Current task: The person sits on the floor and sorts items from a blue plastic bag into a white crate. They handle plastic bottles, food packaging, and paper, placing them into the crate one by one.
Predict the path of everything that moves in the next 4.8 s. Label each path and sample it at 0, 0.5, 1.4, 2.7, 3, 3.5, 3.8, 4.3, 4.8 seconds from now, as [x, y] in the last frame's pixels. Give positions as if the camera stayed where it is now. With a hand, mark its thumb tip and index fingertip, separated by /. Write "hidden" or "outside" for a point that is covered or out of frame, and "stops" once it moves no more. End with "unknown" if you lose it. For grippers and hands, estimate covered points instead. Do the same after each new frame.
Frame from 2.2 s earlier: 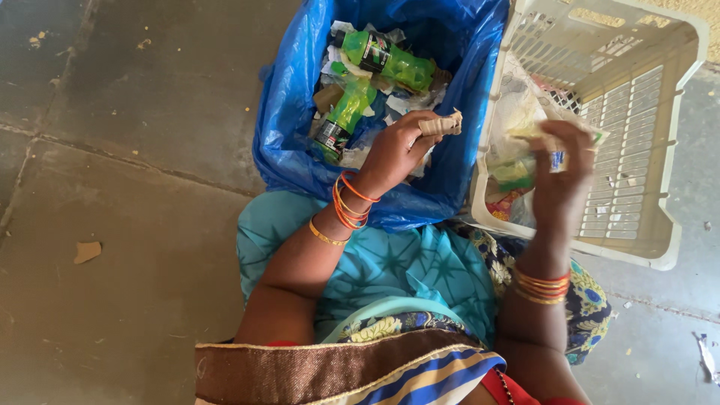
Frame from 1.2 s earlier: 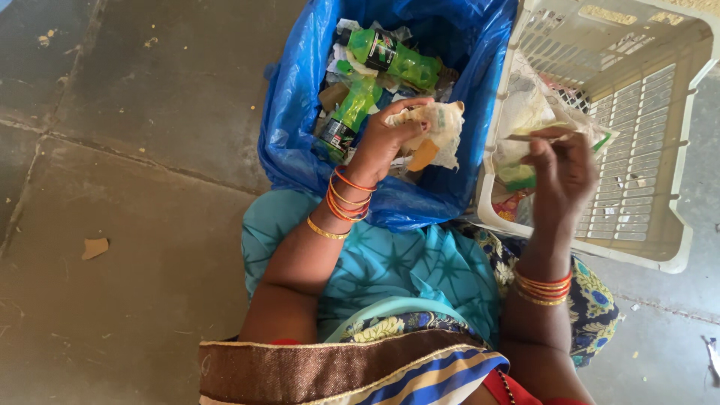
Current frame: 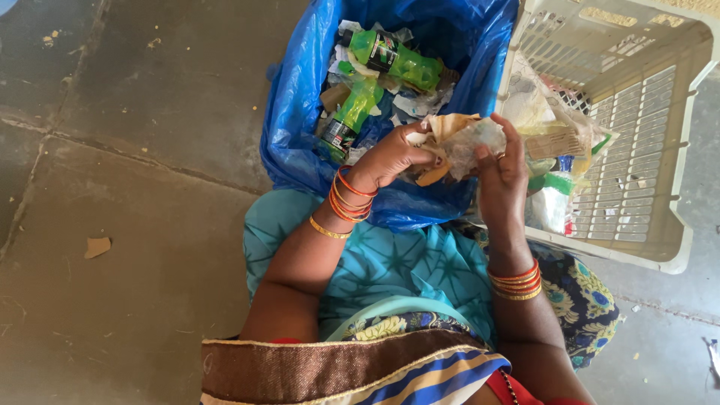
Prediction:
handful of brown cardboard scraps: [447, 144] [427, 126] [434, 147] [431, 136] [435, 138] [443, 136] [451, 151] [442, 146] [439, 148]
left hand: [434, 160]/[448, 134] [422, 119]/[425, 108] [434, 137]/[444, 127] [433, 149]/[449, 109] [441, 147]/[454, 118] [441, 142]/[445, 133] [448, 151]/[461, 147] [446, 143]/[452, 145] [445, 154]/[459, 151]
right hand: [480, 152]/[495, 121] [482, 167]/[467, 144] [548, 149]/[562, 131] [492, 157]/[503, 137] [463, 158]/[463, 151] [552, 145]/[553, 139] [485, 155]/[494, 138] [505, 148]/[509, 139] [545, 153]/[556, 141]

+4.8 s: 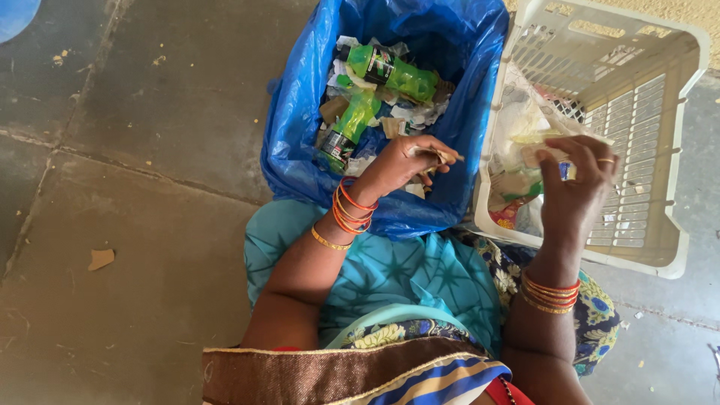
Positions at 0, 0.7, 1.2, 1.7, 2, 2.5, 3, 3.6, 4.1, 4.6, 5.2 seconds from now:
handful of brown cardboard scraps: [435, 154] [432, 152] [430, 148] [429, 144] [432, 154] [443, 157] [433, 152] [442, 158] [457, 168] [626, 167] hidden
printed brown cardboard piece: hidden [485, 146] [514, 143] [495, 164] [542, 183] hidden hidden hidden hidden hidden hidden
left hand: [442, 159]/[455, 157] [440, 155]/[454, 137] [436, 142]/[449, 143] [434, 155]/[448, 131] [440, 157]/[452, 150] [449, 167]/[464, 149] [434, 156]/[443, 146] [435, 163]/[442, 161] [444, 176]/[445, 175] [474, 227]/[437, 215] [489, 268]/[453, 250]
right hand: [540, 156]/[550, 144] [509, 154]/[509, 141] [526, 151]/[535, 134] [513, 163]/[510, 162] [576, 165]/[568, 148] [479, 158]/[482, 151] [546, 155]/[555, 144] [590, 172]/[575, 161] [458, 181]/[466, 153] [635, 191]/[655, 174] [579, 244]/[599, 235]

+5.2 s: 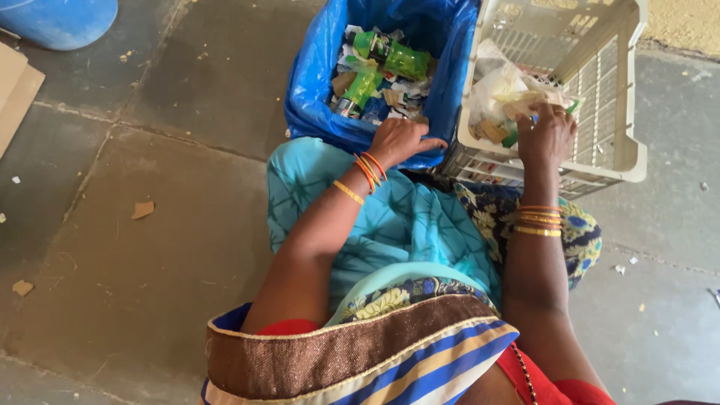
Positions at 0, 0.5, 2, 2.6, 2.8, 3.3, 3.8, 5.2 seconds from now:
green plastic bottle with black label: [358, 92] [358, 92] [358, 92] [393, 111] [399, 53] [408, 37] [405, 35] [532, 59]
left hand: [444, 145]/[415, 141] [443, 142]/[417, 137] [359, 89]/[346, 85] [373, 113]/[364, 103] [386, 79]/[375, 65] [398, 41]/[398, 18] [383, 30]/[395, 13] [361, 59]/[350, 51]
right hand: [516, 118]/[530, 108] [477, 118]/[488, 122] [472, 97]/[480, 93] [476, 97]/[479, 95] [476, 100]/[480, 102] [472, 97]/[485, 84] [462, 51]/[476, 32] [518, 55]/[523, 51]

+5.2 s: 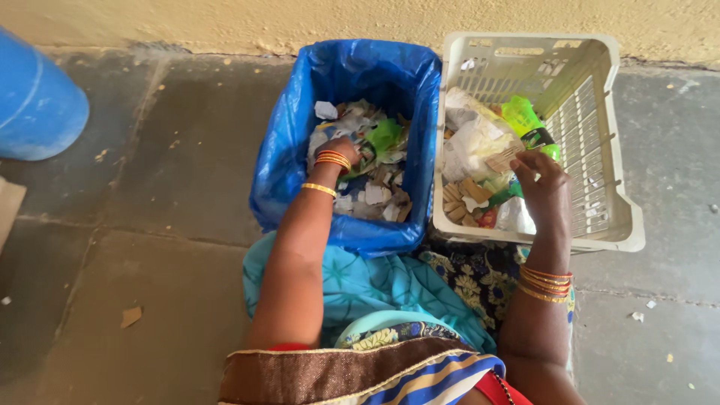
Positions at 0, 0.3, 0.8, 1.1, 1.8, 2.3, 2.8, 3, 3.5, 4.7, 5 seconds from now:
green plastic bottle with black label: [380, 143] [380, 143] [387, 149] [376, 125] [524, 127] [518, 156] stops
handful of paper and wrapper scraps: hidden hidden hidden hidden hidden hidden hidden hidden hidden [398, 182] [366, 153]
left hand: [358, 152]/[346, 144] [362, 153]/[354, 140] [385, 158]/[383, 161] [362, 159]/[354, 138] [391, 125]/[394, 104] [358, 175]/[342, 137] [362, 201]/[378, 175] [370, 187]/[382, 176] [363, 160]/[368, 156] [394, 194]/[394, 185] [366, 157]/[371, 145]
right hand: [516, 163]/[520, 156] [511, 166]/[515, 157] [490, 179]/[494, 173] [472, 183]/[482, 164] [502, 177]/[560, 144] [546, 176]/[585, 149] [522, 178]/[542, 159] [521, 181]/[539, 162] stops

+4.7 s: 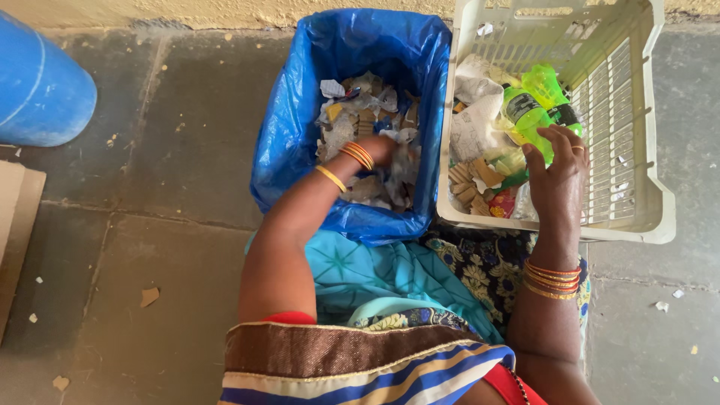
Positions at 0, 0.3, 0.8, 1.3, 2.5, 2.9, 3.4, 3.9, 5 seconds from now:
handful of paper and wrapper scraps: [399, 152] [362, 122] [376, 148] [368, 162] [358, 136] [375, 144] [371, 153] [367, 163] [373, 164]
clear plastic film: hidden hidden [396, 154] [387, 127] [543, 76] hidden hidden hidden hidden
blue plastic scrap: hidden hidden hidden hidden [383, 132] [404, 132] [400, 146] [395, 163] [456, 123]
yellow and white wrapper: hidden hidden hidden hidden hidden [383, 125] [384, 133] [375, 140] [383, 140]
crumpled clear plastic wrapper: hidden hidden hidden hidden [337, 131] [351, 137] [353, 141] [354, 152] [355, 158]
left hand: [395, 164]/[395, 155] [363, 126]/[368, 114] [382, 152]/[389, 148] [362, 147]/[386, 147] [357, 135]/[365, 126] [377, 155]/[391, 148] [377, 151]/[396, 158] [380, 170]/[393, 153] [382, 160]/[390, 149]
right hand: [527, 151]/[541, 132] [525, 150]/[540, 132] [498, 146]/[503, 131] [412, 140]/[419, 109] [586, 117]/[588, 91] [449, 127]/[460, 94] [395, 153]/[402, 144] [400, 146]/[400, 140] [462, 132]/[463, 134]

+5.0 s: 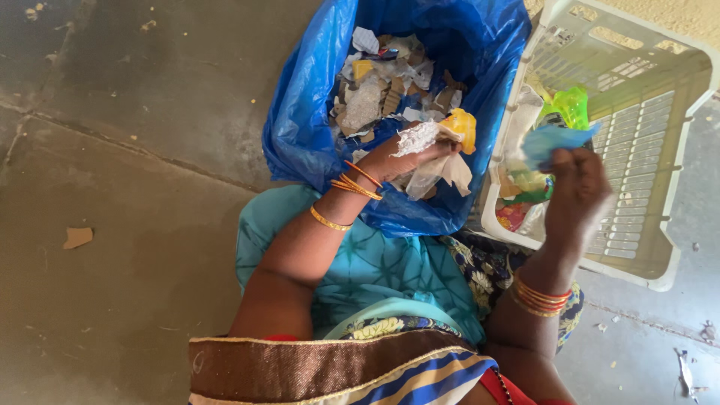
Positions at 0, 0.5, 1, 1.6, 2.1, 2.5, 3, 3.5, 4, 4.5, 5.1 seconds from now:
handful of paper and wrapper scraps: [436, 152] [431, 167] [436, 168] [423, 145] [435, 166] [436, 171] [439, 163] [434, 146] [444, 138] [439, 125] [458, 153]
blue plastic scrap: [557, 142] [520, 213] hidden hidden hidden hidden hidden hidden hidden hidden hidden
yellow and white wrapper: [459, 128] [460, 148] [469, 150] [563, 147] hidden hidden hidden hidden hidden hidden hidden
crumpled clear plastic wrapper: [416, 138] [411, 155] [421, 161] [410, 128] [438, 160] [484, 162] [567, 143] [620, 166] hidden hidden hidden
left hand: [454, 153]/[459, 140] [454, 167]/[462, 162] [456, 166]/[466, 159] [446, 127]/[449, 144] [449, 163]/[448, 149] [455, 172]/[457, 160] [453, 160]/[455, 157] [443, 139]/[439, 135] [451, 139]/[454, 136] [435, 134]/[443, 132] [456, 161]/[442, 157]
right hand: [560, 154]/[557, 155] [543, 159]/[559, 141] [485, 158]/[494, 148] [577, 160]/[586, 151] [491, 171]/[510, 145] [494, 160]/[491, 150] [580, 152]/[579, 139] [622, 167]/[637, 160] [458, 179]/[473, 152] [563, 162]/[560, 148] [479, 167]/[496, 141]

